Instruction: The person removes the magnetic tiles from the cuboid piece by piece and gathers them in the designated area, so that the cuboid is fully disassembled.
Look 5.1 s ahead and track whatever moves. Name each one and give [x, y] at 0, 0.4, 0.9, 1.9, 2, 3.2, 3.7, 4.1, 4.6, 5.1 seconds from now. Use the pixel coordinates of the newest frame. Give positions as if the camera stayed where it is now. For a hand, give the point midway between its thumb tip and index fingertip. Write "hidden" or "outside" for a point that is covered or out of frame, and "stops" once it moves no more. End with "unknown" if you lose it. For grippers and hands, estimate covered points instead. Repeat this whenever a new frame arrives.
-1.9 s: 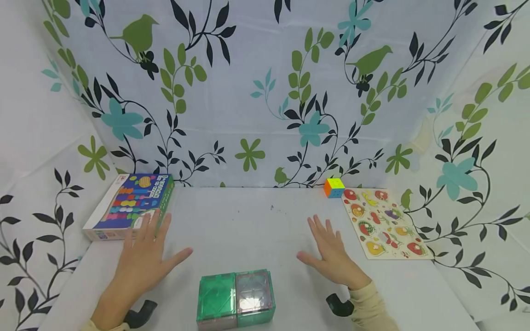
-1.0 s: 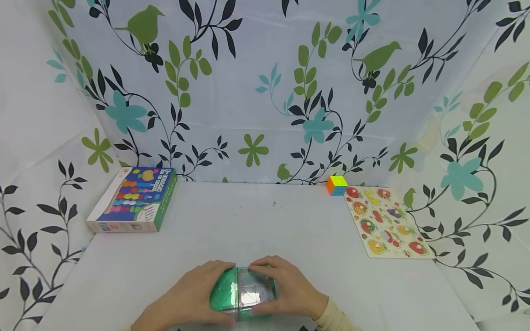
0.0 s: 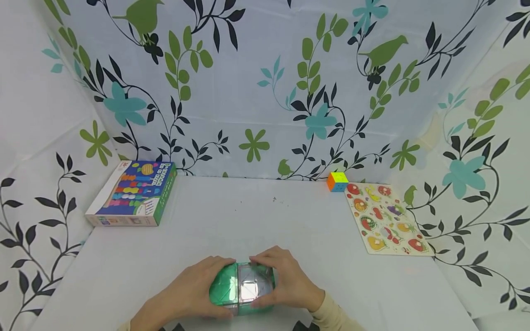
pink square magnetic tile: [256, 282] [256, 283] [268, 261] [261, 197] stops
right hand: [245, 280] [244, 280] [258, 258] [256, 196] [254, 197] [256, 206] [269, 257] [264, 282] stops

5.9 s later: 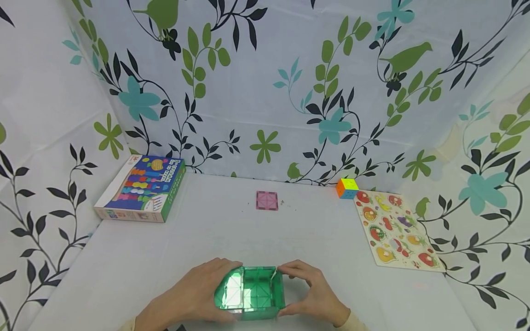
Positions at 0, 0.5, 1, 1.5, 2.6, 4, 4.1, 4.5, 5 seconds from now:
green square magnetic tile: [279, 290] [280, 290] [295, 278] [306, 236] [302, 207] stops
right hand: [274, 287] [279, 286] [290, 271] [298, 232] [290, 204] [292, 207] [290, 213] [278, 259] [252, 308]

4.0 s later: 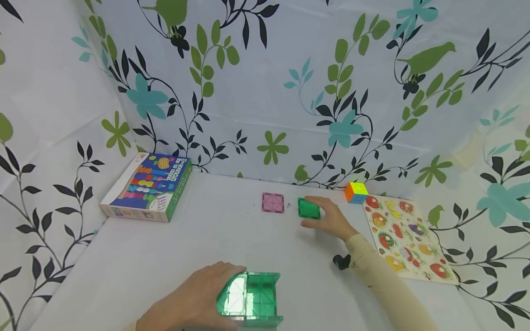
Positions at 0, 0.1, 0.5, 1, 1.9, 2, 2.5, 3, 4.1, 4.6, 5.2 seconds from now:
green square magnetic tile: [263, 322] [263, 322] [263, 322] [263, 322] [262, 321] [262, 320] [292, 295] [323, 253] [343, 216] [342, 214] [340, 212]
right hand: [298, 211] [297, 217] [283, 265] [255, 315] [253, 319] [255, 318] [286, 287] [317, 243] [335, 205] [329, 207] [328, 211]

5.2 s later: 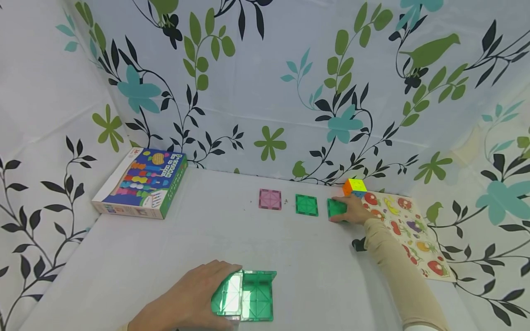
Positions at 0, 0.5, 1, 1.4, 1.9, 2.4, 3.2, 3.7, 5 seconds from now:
green square magnetic tile: [258, 277] [258, 277] [258, 277] [258, 277] [258, 277] [257, 277] [268, 267] [277, 244] [270, 235]
right hand: [326, 208] [326, 208] [321, 208] [288, 245] [254, 275] [253, 274] [268, 261] [276, 233] [262, 235]

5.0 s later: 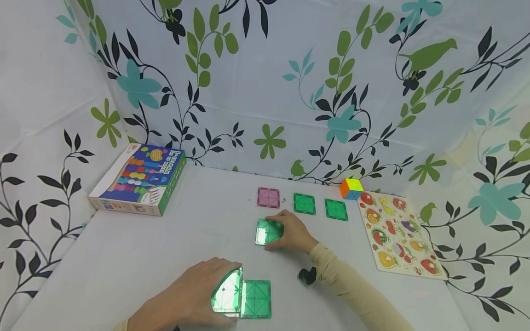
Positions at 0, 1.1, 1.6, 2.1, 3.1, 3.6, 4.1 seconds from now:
green square magnetic tile: [256, 299] [256, 299] [256, 299] [257, 299] [277, 280] [310, 243] [312, 238]
right hand: [261, 233] [260, 243] [255, 285] [248, 300] [271, 277] [304, 241] [305, 237]

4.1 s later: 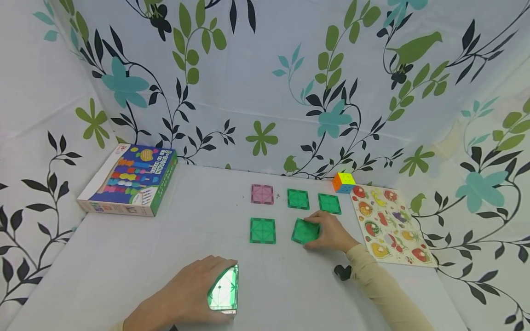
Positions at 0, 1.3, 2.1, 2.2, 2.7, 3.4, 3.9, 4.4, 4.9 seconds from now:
left hand: [232, 289] [232, 288] [231, 288] [228, 288] [211, 290] stops
right hand: [299, 232] [296, 234] [251, 267] [247, 270] [220, 290] [214, 289] stops

